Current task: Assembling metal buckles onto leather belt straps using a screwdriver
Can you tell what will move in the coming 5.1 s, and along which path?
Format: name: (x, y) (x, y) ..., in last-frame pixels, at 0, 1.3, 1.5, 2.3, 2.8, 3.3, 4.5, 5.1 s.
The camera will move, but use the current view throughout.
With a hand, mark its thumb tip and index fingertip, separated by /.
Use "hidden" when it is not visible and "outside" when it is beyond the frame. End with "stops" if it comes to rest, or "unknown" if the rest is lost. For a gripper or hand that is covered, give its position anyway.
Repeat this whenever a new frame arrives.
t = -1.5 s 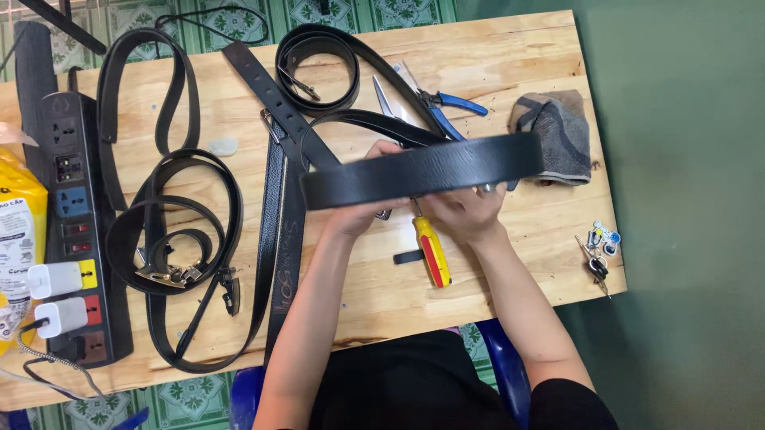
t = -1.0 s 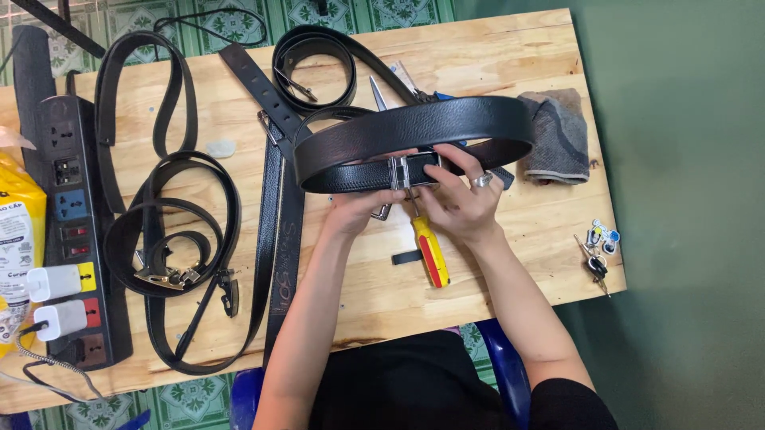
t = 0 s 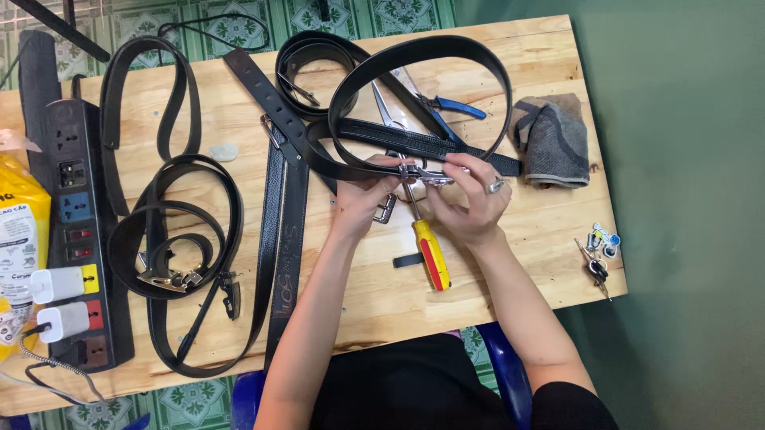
black leather belt with ornate silver buckle: (412, 131) (488, 101) (513, 96) (533, 107) (526, 106) (502, 116) (480, 115) (486, 116)
left hand: (404, 176)/(401, 159) (405, 187)/(422, 145) (405, 186)/(423, 145) (399, 184)/(422, 149) (433, 205)/(447, 153) (419, 192)/(432, 140) (440, 217)/(452, 181) (440, 216)/(452, 181)
right hand: (421, 180)/(444, 164) (547, 153)/(561, 131) (576, 143)/(567, 125) (602, 161)/(590, 142) (608, 160)/(578, 136) (590, 139)/(560, 138) (561, 145)/(539, 152) (565, 153)/(545, 155)

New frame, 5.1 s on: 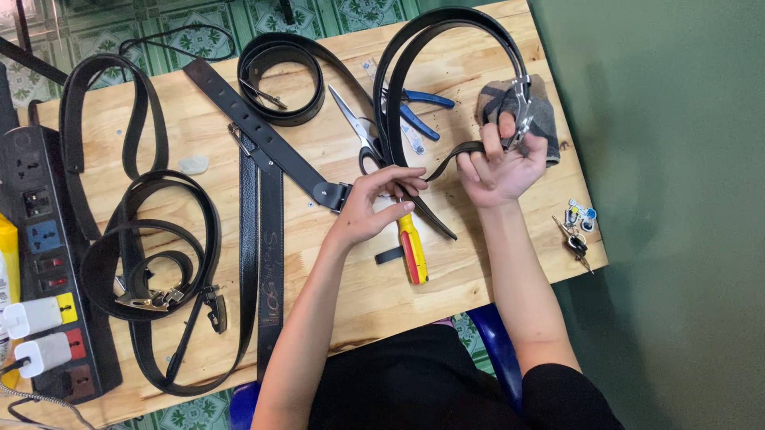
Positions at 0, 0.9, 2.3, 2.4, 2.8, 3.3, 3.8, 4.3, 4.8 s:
black leather belt with ornate silver buckle: (452, 105) (454, 101) (432, 102) (432, 103) (431, 107) (425, 110) (467, 112) (481, 138) (479, 133)
left hand: (415, 208)/(424, 172) (419, 203)/(428, 169) (418, 197)/(419, 159) (419, 198)/(421, 161) (419, 200)/(420, 164) (419, 200)/(421, 167) (414, 189)/(419, 161) (417, 190)/(424, 165) (422, 192)/(430, 168)
right hand: (531, 134)/(512, 138) (530, 133)/(504, 146) (446, 169)/(433, 150) (449, 176)/(431, 147) (457, 172)/(430, 164) (463, 171)/(436, 168) (554, 144)/(514, 171) (533, 145)/(515, 164) (548, 126)/(510, 156)

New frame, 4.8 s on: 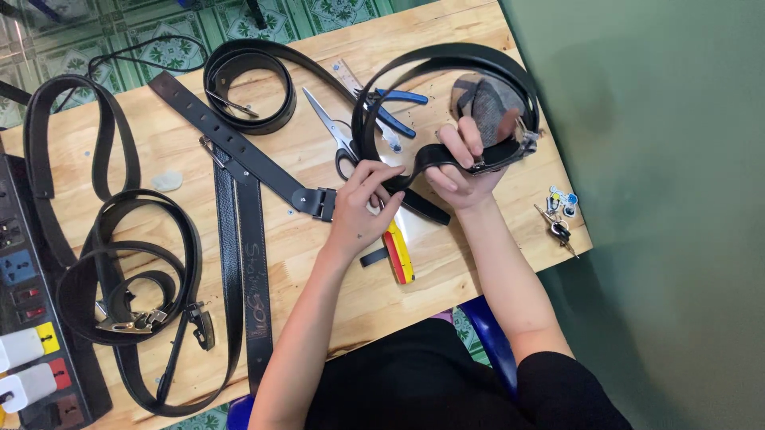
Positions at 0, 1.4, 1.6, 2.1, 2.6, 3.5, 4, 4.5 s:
black leather belt with ornate silver buckle: (448, 129) (401, 129) (399, 153) (413, 246) outside hidden hidden hidden
left hand: (398, 192)/(403, 168) (338, 211)/(368, 205) (315, 216)/(343, 217) unknown
right hand: (515, 118)/(480, 151) (560, 128)/(491, 198) (570, 128)/(493, 211) unknown

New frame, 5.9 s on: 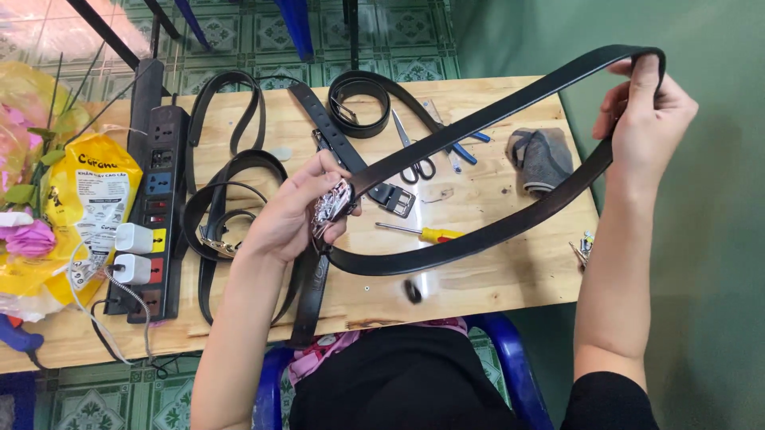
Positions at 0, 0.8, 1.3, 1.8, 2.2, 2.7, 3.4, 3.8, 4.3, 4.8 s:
black leather belt with ornate silver buckle: (490, 167) (401, 205) (407, 229) (408, 229) (430, 224) (439, 211) (435, 206) (438, 205) (422, 226) (420, 223)
small black leather belt loop: (412, 290) hidden hidden hidden hidden hidden hidden hidden hidden (397, 163)
left hand: (338, 177)/(335, 183) (339, 203)/(332, 211) (314, 206)/(312, 211) (274, 184)/(284, 198) (306, 187)/(312, 207) (326, 187)/(327, 206) (325, 188)/(325, 209) (323, 198)/(329, 214) (304, 249)/(313, 267) (296, 267)/(310, 276)
right hand: (650, 56)/(609, 73) (436, 180)/(438, 128) (469, 131)/(464, 134) unknown

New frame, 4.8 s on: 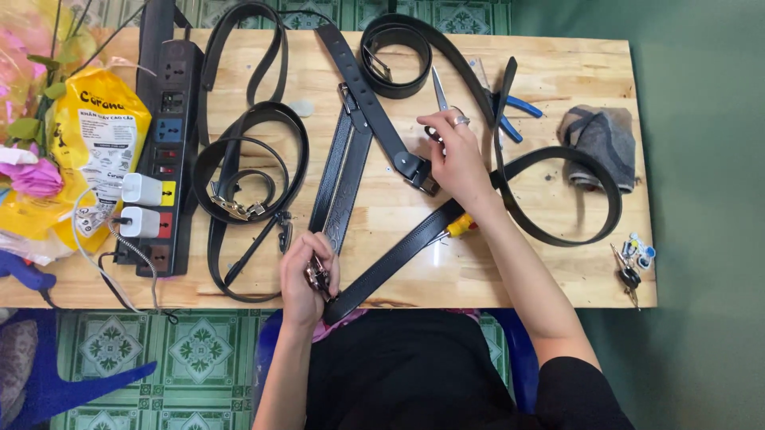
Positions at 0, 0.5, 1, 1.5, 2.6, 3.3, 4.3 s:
black leather belt with ornate silver buckle: (452, 213) (447, 200) (471, 184) (480, 181) (484, 192) (480, 171) (488, 139)
left hand: (309, 246)/(323, 256) (323, 261)/(299, 227) (314, 239)/(311, 221) (217, 242)/(251, 194) (351, 163)/(419, 164) (405, 144)/(443, 144) (414, 154)/(441, 155)
right hand: (435, 141)/(420, 119) (439, 144)/(431, 123) (496, 198)/(501, 159) (630, 167)/(631, 150) (515, 178)/(517, 154) (446, 152)/(448, 135) (446, 198)/(448, 170)

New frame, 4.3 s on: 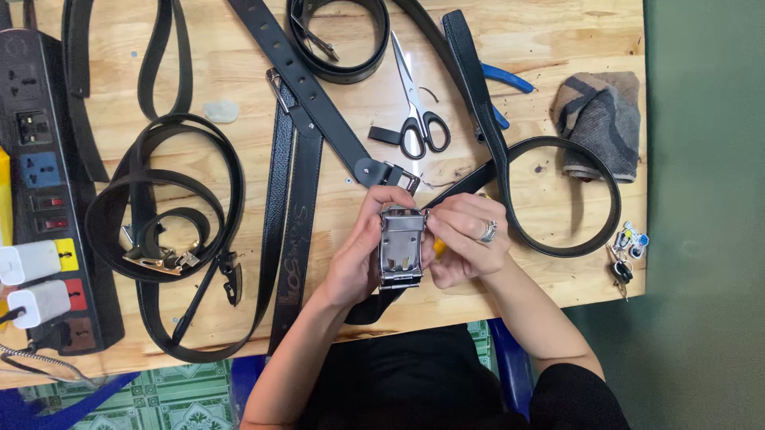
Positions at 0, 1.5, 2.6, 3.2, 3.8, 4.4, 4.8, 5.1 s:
black leather belt with ornate silver buckle: (472, 185) (474, 190) (482, 196) (493, 205) (502, 209) (497, 209) stops
left hand: (376, 222)/(412, 205) (369, 238)/(401, 212) (415, 257)/(392, 214) (433, 258)/(424, 247) (445, 280)/(436, 287) (430, 264)/(414, 251) (422, 260)/(424, 246) (425, 262)/(407, 251)
right hand: (423, 267)/(422, 224) (401, 294)/(417, 244) (393, 276)/(399, 226) (427, 251)/(402, 213) (423, 238)/(419, 220) (418, 234)/(407, 213) (417, 229)/(403, 211) (414, 229)/(400, 213)

